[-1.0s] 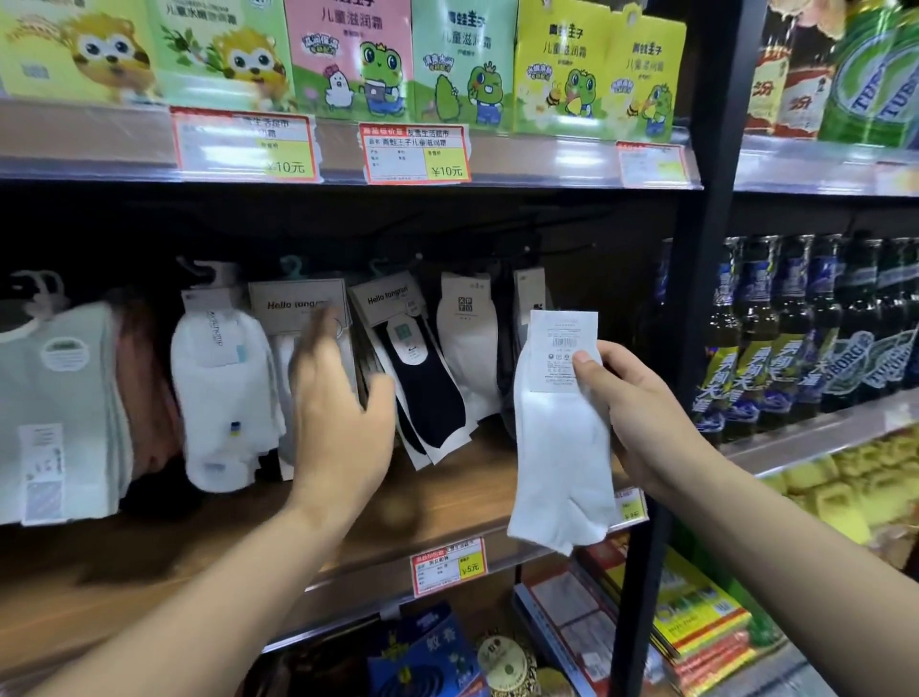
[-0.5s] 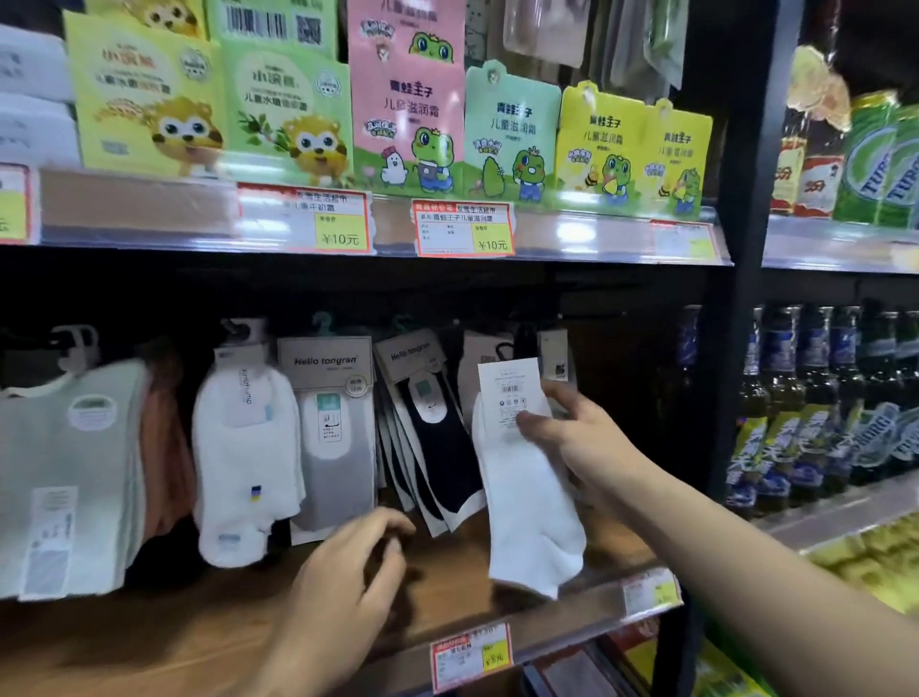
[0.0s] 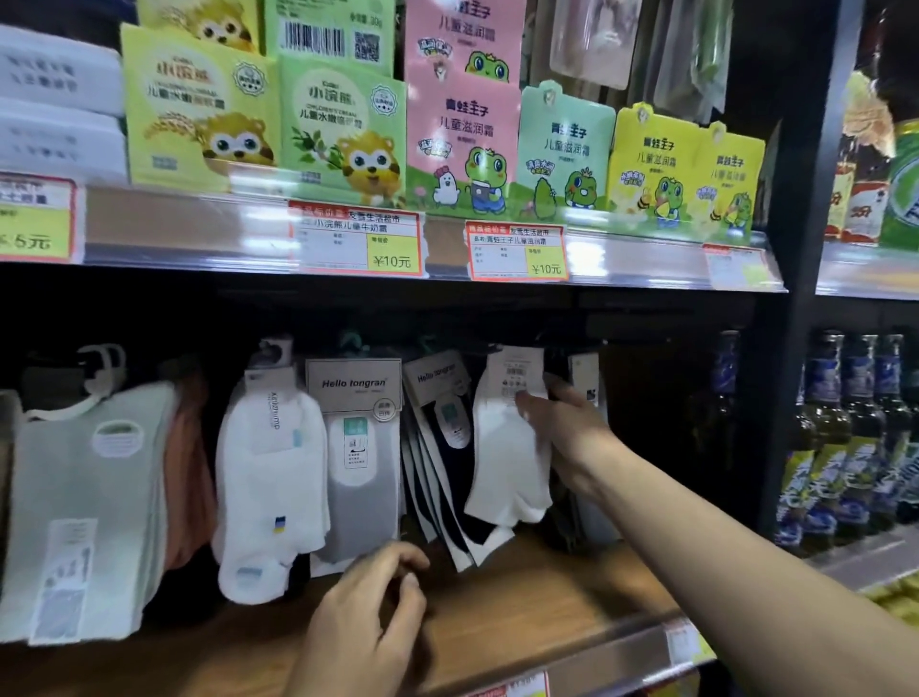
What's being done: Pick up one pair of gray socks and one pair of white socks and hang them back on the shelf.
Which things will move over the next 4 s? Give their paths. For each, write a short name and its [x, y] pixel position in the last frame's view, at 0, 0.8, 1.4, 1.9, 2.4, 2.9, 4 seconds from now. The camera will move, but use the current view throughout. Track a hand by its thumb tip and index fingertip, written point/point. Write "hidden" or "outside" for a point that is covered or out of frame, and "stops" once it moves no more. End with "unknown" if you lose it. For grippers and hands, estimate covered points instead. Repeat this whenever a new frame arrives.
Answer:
pair of white socks with paper label: [510, 438] [543, 459] [535, 456] [626, 532] [654, 518] [570, 466] [525, 462]
right hand: [516, 397]/[524, 373] [546, 408]/[538, 398] [547, 407]/[536, 390] [602, 391]/[576, 459] [615, 416]/[574, 439] [569, 380]/[561, 377] [537, 446]/[532, 447]

